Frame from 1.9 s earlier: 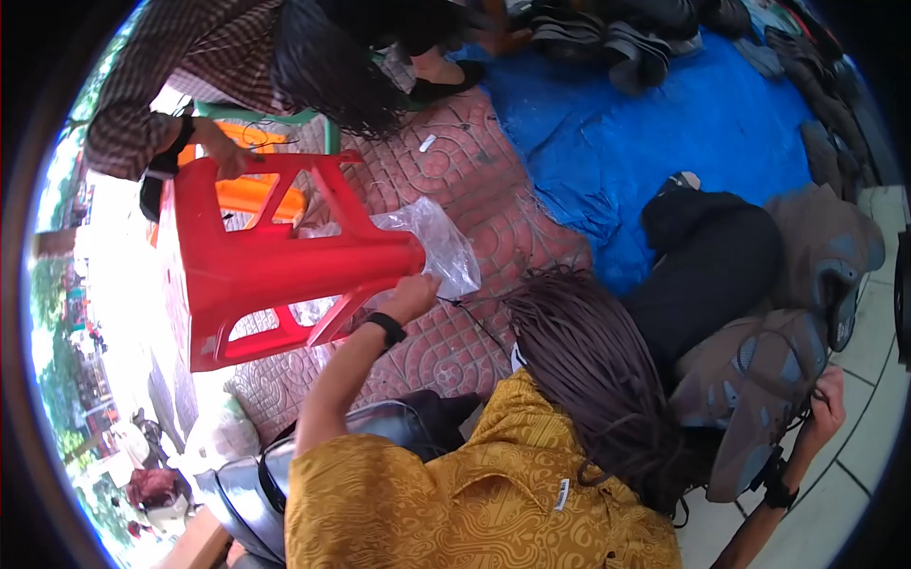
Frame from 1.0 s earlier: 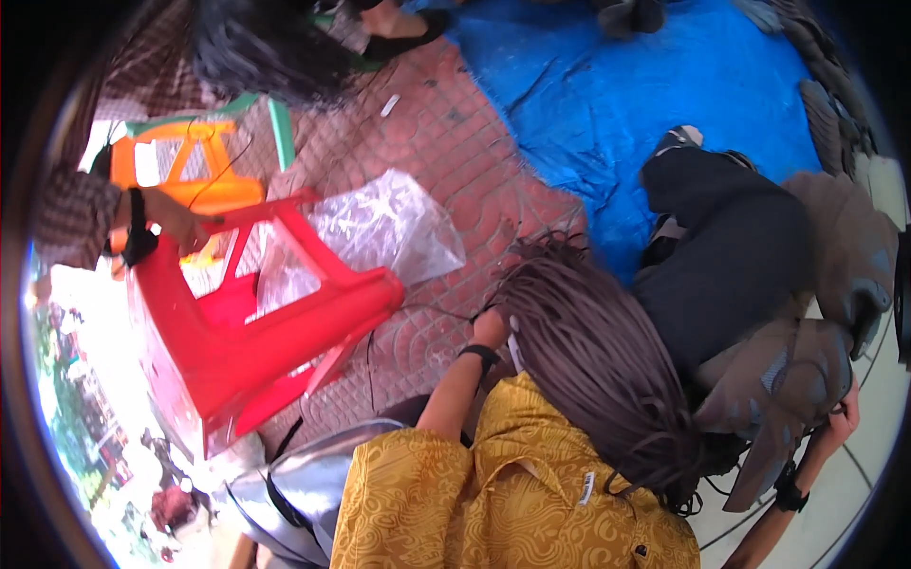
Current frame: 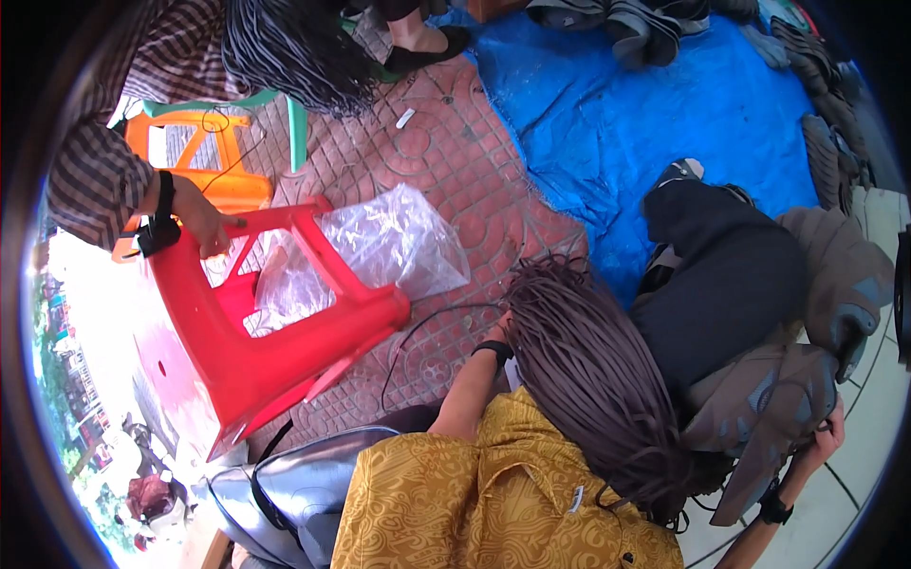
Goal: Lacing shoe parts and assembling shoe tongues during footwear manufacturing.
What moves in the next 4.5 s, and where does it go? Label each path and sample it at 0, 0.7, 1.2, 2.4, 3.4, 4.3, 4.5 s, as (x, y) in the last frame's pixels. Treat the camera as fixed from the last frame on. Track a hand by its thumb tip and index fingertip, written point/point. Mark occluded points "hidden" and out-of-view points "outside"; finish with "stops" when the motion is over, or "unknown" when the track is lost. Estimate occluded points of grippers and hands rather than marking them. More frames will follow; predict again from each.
brown shoelace: (786, 398) (786, 398) (780, 408) (755, 380) stops
left hand: (536, 323)/(541, 311) (533, 270)/(524, 260) (816, 411)/(829, 415) (796, 392)/(805, 391) (822, 386)/(821, 379) (804, 383)/(811, 377) (807, 376)/(813, 372)
right hand: (819, 423)/(819, 416) (799, 411)/(825, 385) (794, 418)/(811, 399) (796, 410)/(813, 381) (806, 403)/(814, 407) (795, 400)/(808, 395) (799, 399)/(809, 399)

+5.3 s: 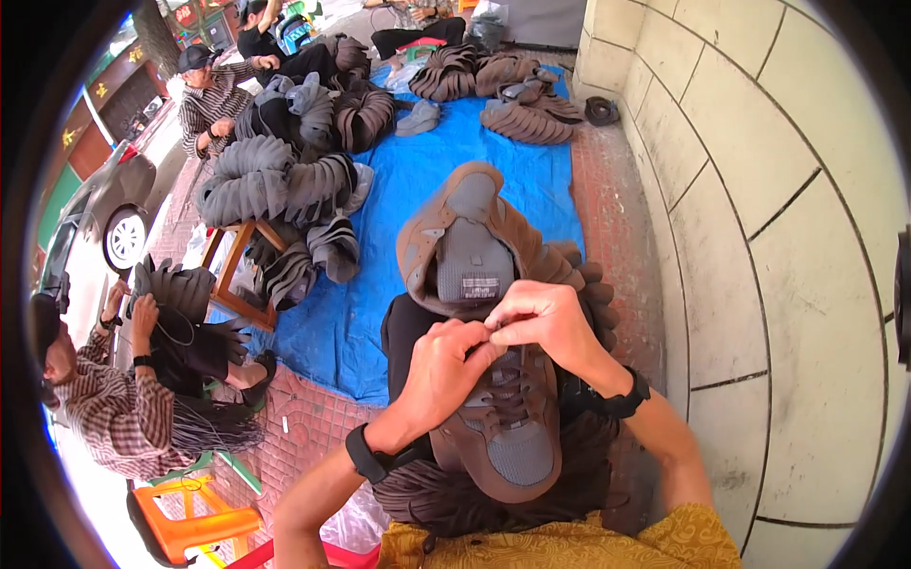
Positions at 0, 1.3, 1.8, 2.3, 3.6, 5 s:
brown and grey shoe upper: (498, 405) (488, 391) (490, 386) (505, 403) (505, 406) (500, 413)
brown shoelace: (503, 377) (506, 299) (513, 281) (500, 252) (495, 363) (476, 330)
left hand: (495, 352)/(490, 340) (527, 452)/(537, 431) (527, 437)/(536, 428) (494, 333)/(496, 368) (504, 358)/(501, 348) (468, 310)/(488, 327)
right hand: (500, 338)/(494, 322) (424, 26)/(433, 57) outside (458, 29)/(493, 62) (506, 332)/(503, 323) (490, 350)/(493, 341)

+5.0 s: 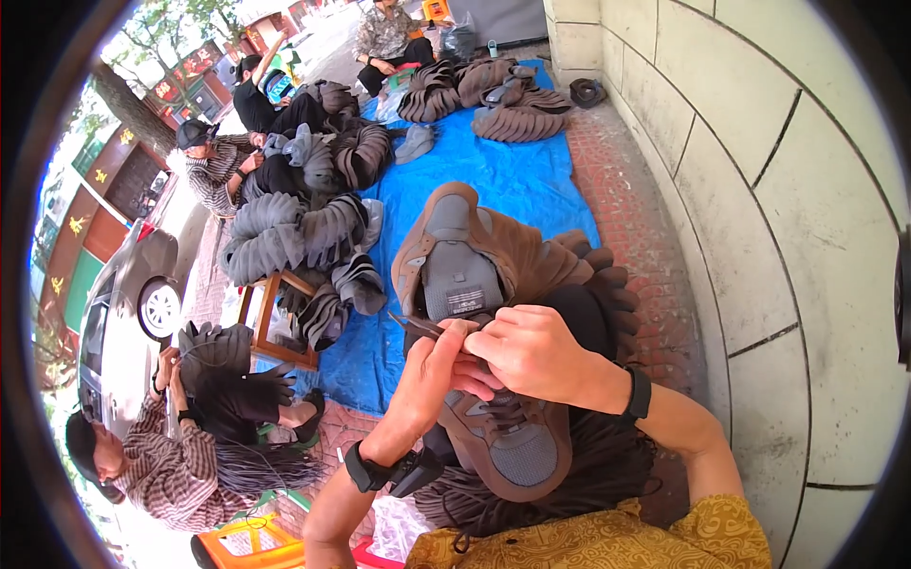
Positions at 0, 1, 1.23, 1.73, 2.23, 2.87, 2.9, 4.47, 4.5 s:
brown and grey shoe upper: (504, 415) (518, 411) (513, 409) (493, 398) (410, 255) (472, 231) (457, 228) (479, 232) (479, 232)
brown and grey shoe upper: hidden hidden hidden hidden (491, 386) (492, 412) (491, 407) (509, 382) (509, 382)
brown shoelace: (470, 341) (516, 345) (506, 346) (482, 374) hidden hidden hidden hidden hidden
left hand: (458, 325)/(484, 337) (538, 361)/(529, 325) (515, 370)/(507, 345) (494, 443)/(509, 416) (374, 208)/(366, 196) (423, 222)/(409, 203) (423, 212)/(409, 196) (503, 376)/(499, 339) (504, 380)/(501, 340)
right hand: (485, 359)/(485, 350) (528, 322)/(524, 317) (529, 339)/(525, 327) (580, 424)/(558, 361) (500, 348)/(488, 305) (514, 401)/(498, 352) (512, 399)/(498, 348) (534, 337)/(531, 297) (535, 334)/(532, 296)

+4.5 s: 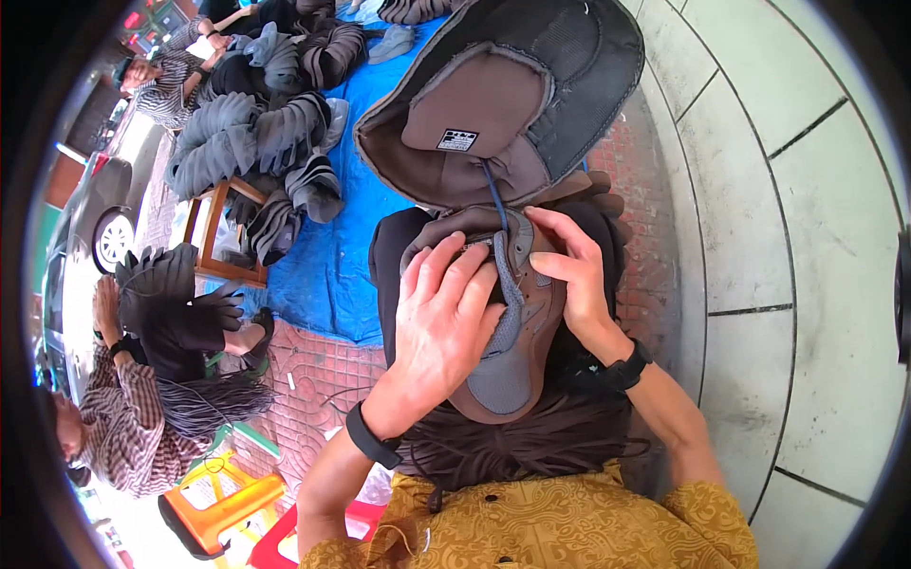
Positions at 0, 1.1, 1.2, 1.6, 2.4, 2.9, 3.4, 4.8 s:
brown shoelace: hidden hidden hidden hidden hidden hidden (574, 408) (622, 333)
left hand: (488, 311)/(492, 261) (453, 347)/(468, 314) (408, 320)/(425, 280) (415, 328)/(416, 297) (491, 394)/(490, 334) outside (534, 444)/(545, 420) (511, 408)/(496, 392)
right hand: (533, 258)/(529, 210) (503, 290)/(514, 229) (504, 296)/(509, 238) (469, 274)/(458, 255) (524, 281)/(524, 271) (599, 411)/(592, 393) (614, 410)/(623, 405) (736, 280)/(739, 276)

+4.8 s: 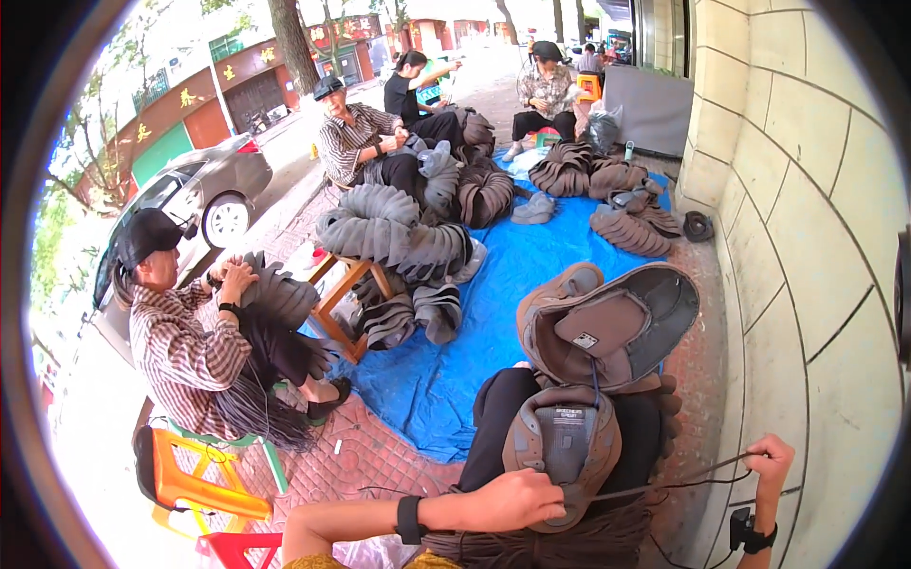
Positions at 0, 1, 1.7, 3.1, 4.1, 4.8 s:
brown shoelace: (655, 485) (578, 510) (559, 531) (570, 478) (563, 482) (563, 482)
left hand: (564, 514)/(555, 503) (570, 516)/(567, 520) (558, 533)/(568, 531) (536, 497)/(545, 482) stops
right hand: (751, 458)/(754, 455) (585, 517)/(587, 501) (567, 537)/(582, 532) (574, 480)/(585, 479) (566, 487)/(572, 477) (575, 490)/(573, 480)

